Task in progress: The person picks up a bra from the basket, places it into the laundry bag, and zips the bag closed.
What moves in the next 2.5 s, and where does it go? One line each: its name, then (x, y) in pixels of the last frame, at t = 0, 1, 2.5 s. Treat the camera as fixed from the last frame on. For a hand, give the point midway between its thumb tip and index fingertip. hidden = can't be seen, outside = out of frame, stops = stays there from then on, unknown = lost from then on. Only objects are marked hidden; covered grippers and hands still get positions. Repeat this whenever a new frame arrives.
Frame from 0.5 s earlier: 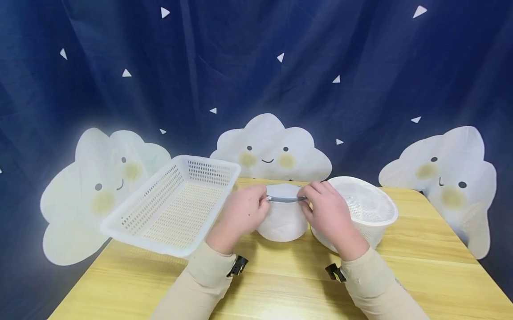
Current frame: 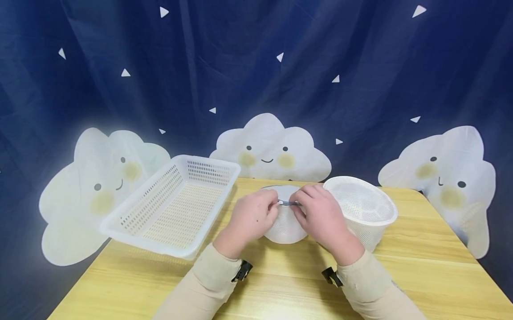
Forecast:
white mesh laundry bag with gray zipper: (285, 216) (282, 215) (273, 214)
left hand: (273, 208) (260, 199) (250, 188)

